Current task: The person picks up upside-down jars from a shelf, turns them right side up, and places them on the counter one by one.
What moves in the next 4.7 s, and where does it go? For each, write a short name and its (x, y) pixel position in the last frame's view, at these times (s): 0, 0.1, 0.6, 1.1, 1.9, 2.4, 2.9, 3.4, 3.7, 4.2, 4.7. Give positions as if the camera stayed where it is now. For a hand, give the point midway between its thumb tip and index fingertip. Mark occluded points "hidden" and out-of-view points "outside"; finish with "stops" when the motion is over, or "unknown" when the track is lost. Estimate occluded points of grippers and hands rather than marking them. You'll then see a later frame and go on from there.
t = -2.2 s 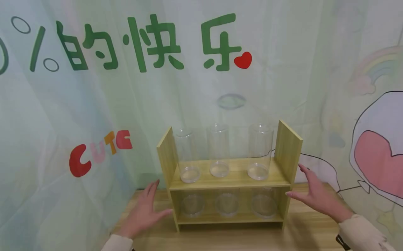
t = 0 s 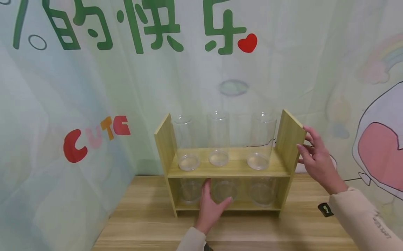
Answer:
clear plastic jar with lid: (225, 189) (225, 189) (225, 189) (225, 189) (227, 190) (227, 195) (228, 201) (230, 204) (231, 205) (235, 207) (232, 210)
left hand: (212, 185) (212, 184) (215, 176) (217, 174) (219, 175) (219, 180) (216, 186) (213, 188) (210, 190) (207, 194) (206, 198)

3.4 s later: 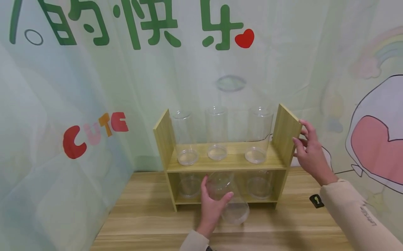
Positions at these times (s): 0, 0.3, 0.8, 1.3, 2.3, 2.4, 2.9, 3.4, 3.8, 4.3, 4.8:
clear plastic jar with lid: (228, 197) (229, 198) (233, 200) (230, 203) (232, 204) (233, 204) (235, 204) (237, 204) (237, 205) (240, 201) (243, 200)
left hand: (212, 182) (208, 184) (206, 188) (205, 192) (207, 198) (207, 198) (210, 199) (213, 198) (211, 200) (214, 199) (216, 199)
right hand: (287, 129) (287, 129) (286, 129) (286, 130) (280, 170) (276, 176) (246, 209) (240, 211) (240, 212) (243, 209) (246, 206)

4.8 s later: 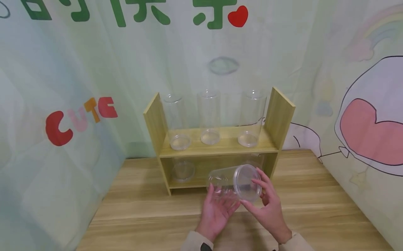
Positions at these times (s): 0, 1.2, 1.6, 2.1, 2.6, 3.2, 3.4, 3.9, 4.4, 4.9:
clear plastic jar with lid: (235, 184) (239, 178) (241, 180) (243, 185) (245, 190) (248, 195) (250, 195) (266, 194) (275, 196) (281, 195)
left hand: (209, 184) (211, 182) (198, 174) (180, 161) (158, 145) (144, 126) (145, 123) stops
right hand: (238, 190) (244, 183) (246, 183) (246, 185) (246, 188) (246, 192) (247, 193) (263, 190) (270, 190) (276, 188)

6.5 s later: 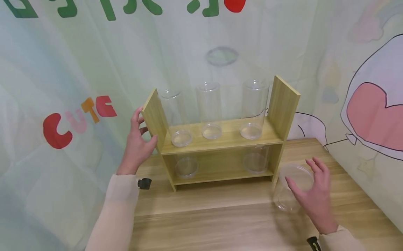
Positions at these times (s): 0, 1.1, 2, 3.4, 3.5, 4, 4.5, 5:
clear plastic jar with lid: (256, 159) (256, 159) (256, 161) (253, 168) (253, 169) (253, 172) (252, 176) (248, 179)
left hand: (145, 122) (144, 122) (144, 122) (144, 121) (144, 121) (142, 121) (143, 124) (144, 135)
right hand: (287, 169) (253, 157) (247, 151) (246, 159) (246, 161) (247, 165) (249, 172) (251, 174)

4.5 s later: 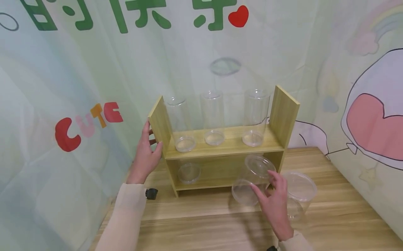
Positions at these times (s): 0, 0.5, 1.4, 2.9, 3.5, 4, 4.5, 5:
clear plastic jar with lid: (254, 181) (250, 182) (243, 185) (242, 191) (239, 184) (236, 185) (237, 189) (238, 191)
left hand: (150, 129) (150, 139) (167, 168) (218, 196) (215, 189) (215, 189) (218, 189) (221, 190)
right hand: (251, 177) (253, 179) (253, 181) (254, 189) (253, 186) (259, 172) (280, 142) (287, 118)

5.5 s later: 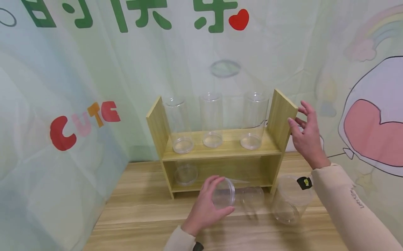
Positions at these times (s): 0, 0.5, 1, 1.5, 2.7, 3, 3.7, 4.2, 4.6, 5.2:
clear plastic jar with lid: (237, 195) (243, 195) (247, 196) (245, 197) stops
left hand: (222, 191) (231, 188) (241, 185) (244, 188) (206, 169) (186, 168) (178, 166) (178, 165) stops

